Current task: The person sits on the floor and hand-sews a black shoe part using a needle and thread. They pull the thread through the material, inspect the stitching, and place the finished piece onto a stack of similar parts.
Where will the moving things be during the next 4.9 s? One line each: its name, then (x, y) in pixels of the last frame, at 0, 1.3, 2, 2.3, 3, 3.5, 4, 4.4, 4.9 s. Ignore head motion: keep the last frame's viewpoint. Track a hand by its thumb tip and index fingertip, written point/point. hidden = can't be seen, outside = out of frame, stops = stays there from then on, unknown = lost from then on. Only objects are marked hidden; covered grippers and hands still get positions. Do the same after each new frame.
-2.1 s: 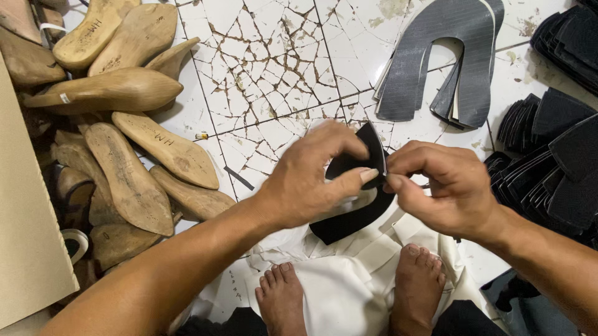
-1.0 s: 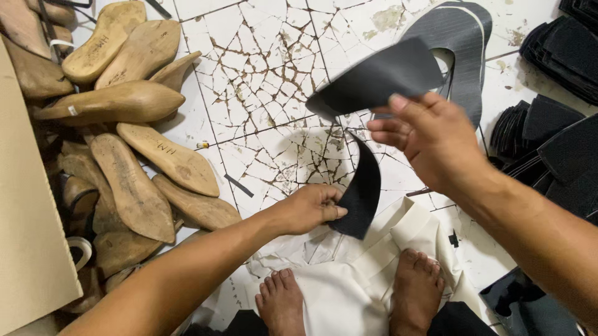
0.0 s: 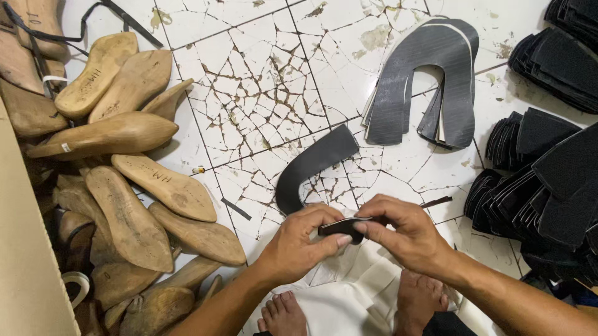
black curved shoe upper piece: (304, 187) (332, 198) (330, 198) stops
left hand: (343, 244)/(338, 236) (346, 209)/(341, 204) (344, 215)/(338, 210) (342, 213)/(334, 209) stops
right hand: (361, 229)/(356, 227) (367, 211)/(357, 211) (361, 221)/(352, 220) (360, 220)/(352, 219) (361, 219)/(352, 217) (362, 216)/(353, 215) (361, 218)/(352, 217) (363, 217)/(355, 214) (363, 215)/(355, 213)

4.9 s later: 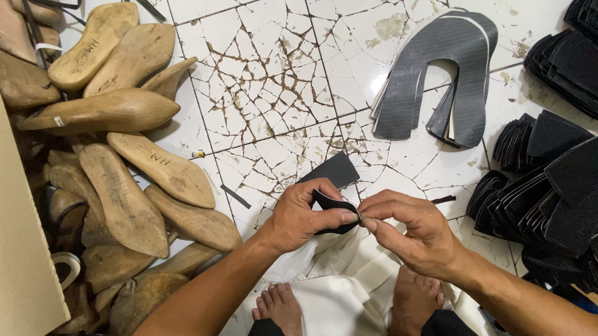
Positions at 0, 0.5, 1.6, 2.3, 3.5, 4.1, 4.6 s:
black curved shoe upper piece: (332, 201) (332, 200) (348, 178) stops
left hand: (350, 217)/(342, 212) (349, 217)/(342, 210) (353, 210)/(351, 200) (351, 215)/(344, 212) (348, 207)/(344, 203) stops
right hand: (372, 225)/(363, 222) (374, 225)/(363, 220) (370, 208)/(369, 206) (362, 210)/(364, 207) (363, 211)/(361, 209) (361, 214)/(361, 215) (362, 207)/(360, 201)

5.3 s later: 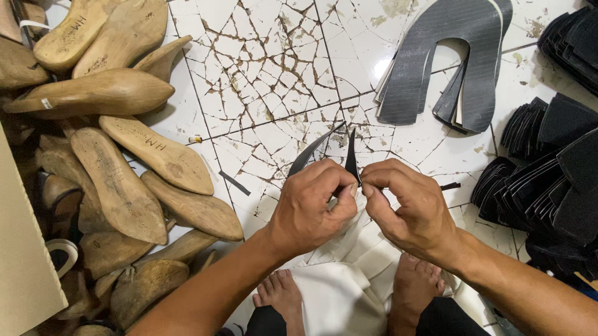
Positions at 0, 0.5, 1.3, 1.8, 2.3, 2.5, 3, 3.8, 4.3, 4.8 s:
black curved shoe upper piece: (350, 162) (350, 164) (354, 165) (355, 166) (357, 182) (345, 194) (340, 196) (339, 207) stops
left hand: (353, 191)/(349, 186) (348, 188)/(343, 187) (351, 188)/(346, 187) (351, 193)/(347, 192) (355, 186)/(356, 191) (344, 185)/(345, 188) (345, 199)/(348, 191) (343, 219)/(347, 211) (340, 218)/(348, 210) (347, 217)/(348, 209)
right hand: (367, 192)/(366, 182) (363, 193)/(362, 183) (363, 193)/(364, 185) (365, 193)/(368, 184) (352, 220)/(350, 213) (368, 200)/(375, 180) (368, 205)/(355, 204) (364, 222)/(352, 221) (366, 221)/(355, 223) (368, 218)/(356, 222)

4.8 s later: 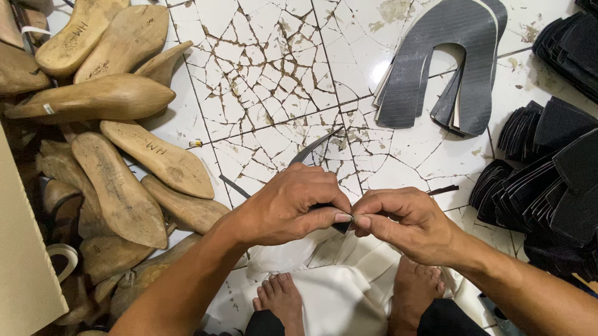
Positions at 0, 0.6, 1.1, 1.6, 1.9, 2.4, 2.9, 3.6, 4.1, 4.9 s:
black curved shoe upper piece: (335, 210) (335, 209) (339, 193) (345, 173) (347, 173) (349, 172) (344, 170) (335, 176) stops
left hand: (344, 221)/(345, 213) (346, 220)/(345, 213) (351, 205)/(344, 180) (357, 206)/(356, 200) (356, 214)/(349, 213) (357, 211)/(355, 206) (352, 203)/(346, 200) (351, 211)/(347, 208) stops
right hand: (364, 221)/(353, 226) (366, 224)/(355, 225) (376, 210)/(370, 211) (372, 207)/(373, 204) (371, 207)/(372, 204) (373, 208)/(374, 206) (366, 206)/(363, 202) (368, 211)/(370, 206) (369, 213)/(368, 206) (363, 213)/(364, 208)

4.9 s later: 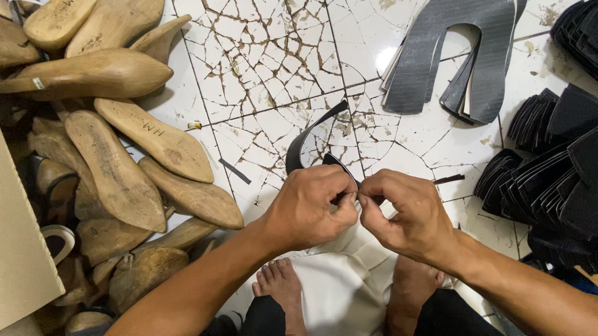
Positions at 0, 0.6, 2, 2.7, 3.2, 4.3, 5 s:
black curved shoe upper piece: (336, 164) (344, 166) (331, 183) (334, 183) (344, 162) (350, 158) (357, 160)
left hand: (350, 200)/(348, 195) (354, 199)/(355, 193) (348, 191)/(354, 187) (350, 187)/(358, 183) (354, 182)/(345, 154) (357, 186)/(360, 177) (353, 193)/(356, 184)
right hand: (365, 200)/(367, 195) (375, 200)/(372, 200) (367, 201)/(361, 198) (370, 197)/(366, 195) (376, 189)/(376, 189) (376, 187)/(373, 189) (386, 167)/(371, 175)

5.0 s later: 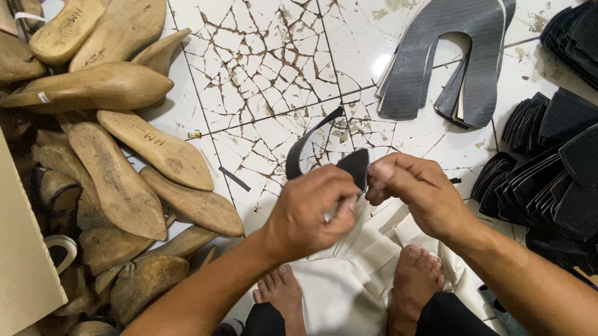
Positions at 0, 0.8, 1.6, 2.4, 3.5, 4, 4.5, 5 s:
black curved shoe upper piece: (353, 167) (345, 188) (351, 164) (346, 197) (348, 189) (349, 183) (351, 182) (359, 160)
left hand: (350, 199)/(353, 190) (347, 211)/(338, 209) (343, 164)/(352, 158) (344, 191)/(341, 179) (345, 193)/(339, 182) (349, 187)/(341, 179) (350, 187)/(340, 179) (355, 186)/(349, 167)
right hand: (382, 173)/(367, 180) (374, 215)/(371, 207) (376, 173)/(371, 164) (368, 199)/(357, 199) (367, 202)/(358, 200) (369, 198)/(360, 194) (371, 195)/(363, 192) (378, 185)/(375, 183)

